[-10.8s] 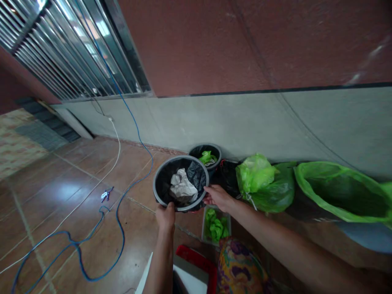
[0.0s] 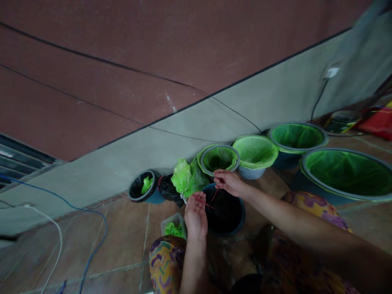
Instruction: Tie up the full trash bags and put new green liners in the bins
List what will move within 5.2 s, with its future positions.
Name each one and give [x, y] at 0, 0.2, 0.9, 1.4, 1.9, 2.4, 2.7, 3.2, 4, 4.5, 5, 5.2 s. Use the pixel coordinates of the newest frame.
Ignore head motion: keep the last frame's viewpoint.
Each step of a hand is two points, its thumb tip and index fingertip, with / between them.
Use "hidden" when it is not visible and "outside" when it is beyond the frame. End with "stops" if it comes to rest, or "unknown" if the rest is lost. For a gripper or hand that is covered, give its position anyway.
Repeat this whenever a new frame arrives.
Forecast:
left hand: [194, 195]/[199, 195] [196, 187]/[201, 188] [213, 204]/[210, 196] [215, 200]/[217, 200] [211, 201]/[215, 204] [200, 198]/[202, 198] [205, 192]/[207, 194] [218, 198]/[221, 199] [211, 192]/[215, 201] [213, 201]/[216, 197] [208, 199]/[211, 194] [208, 198]/[211, 196]
right hand: [214, 177]/[215, 177] [212, 196]/[206, 191] [204, 191]/[206, 198] [203, 186]/[203, 192] [203, 183]/[200, 188] [220, 193]/[223, 196] [219, 197]/[222, 196] [211, 194]/[214, 195] [217, 197]/[214, 198] unknown

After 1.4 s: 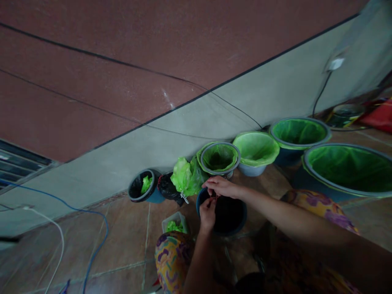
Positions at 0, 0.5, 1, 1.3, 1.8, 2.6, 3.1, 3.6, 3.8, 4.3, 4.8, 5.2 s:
left hand: [215, 199]/[218, 200] [212, 201]/[215, 204] [200, 197]/[202, 198] [206, 191]/[208, 194] [219, 197]/[222, 198] [212, 192]/[215, 200] [214, 200]/[216, 197] [208, 198]/[211, 193] [209, 197]/[212, 196] [208, 196]/[211, 195] [203, 195]/[205, 196] [203, 195]/[204, 197]
right hand: [203, 186]/[203, 192] [203, 183]/[200, 188] [221, 192]/[224, 195] [219, 196]/[222, 195] [212, 194]/[214, 195] [218, 197]/[215, 197] unknown

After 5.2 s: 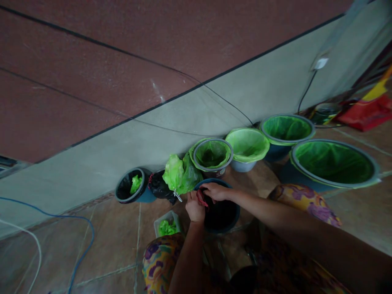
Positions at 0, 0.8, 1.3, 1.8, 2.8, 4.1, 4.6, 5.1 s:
left hand: [197, 193]/[198, 196] [199, 195]/[201, 196] [198, 195]/[201, 196] [203, 197]/[207, 196] unknown
right hand: [204, 193]/[198, 192] [205, 191]/[204, 193] [208, 198]/[202, 196] [208, 195]/[206, 196] [201, 200]/[200, 188] [214, 205]/[214, 210] [208, 194]/[201, 198] [206, 196]/[203, 199]

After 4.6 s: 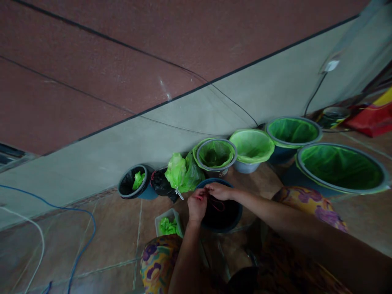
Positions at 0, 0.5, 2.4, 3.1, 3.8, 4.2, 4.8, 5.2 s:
right hand: [210, 192]/[203, 196] [208, 195]/[205, 197] [217, 175]/[215, 176] [208, 187]/[200, 180] [212, 195]/[201, 193] [211, 192]/[210, 195] [213, 192]/[209, 194] [210, 193]/[205, 197]

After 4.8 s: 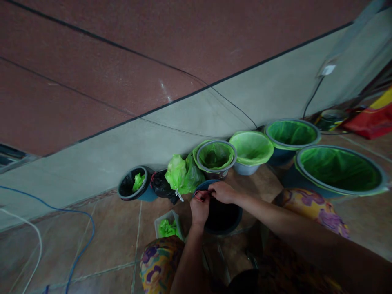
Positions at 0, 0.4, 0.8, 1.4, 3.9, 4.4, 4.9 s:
black trash bag with red drawstring: [222, 215] [222, 215] [222, 215] [221, 212] [212, 205] [158, 174] [163, 171]
left hand: [207, 197]/[210, 194] [204, 196]/[205, 192] [206, 196]/[209, 198] [208, 204]/[208, 198] [203, 202]/[204, 197] [150, 171]/[155, 169] [168, 176]/[164, 170]
right hand: [213, 194]/[209, 196] [210, 195]/[205, 198] [209, 195]/[209, 200] [217, 190]/[213, 192] [196, 193]/[199, 191] [143, 157]/[148, 158] [172, 163]/[171, 156]

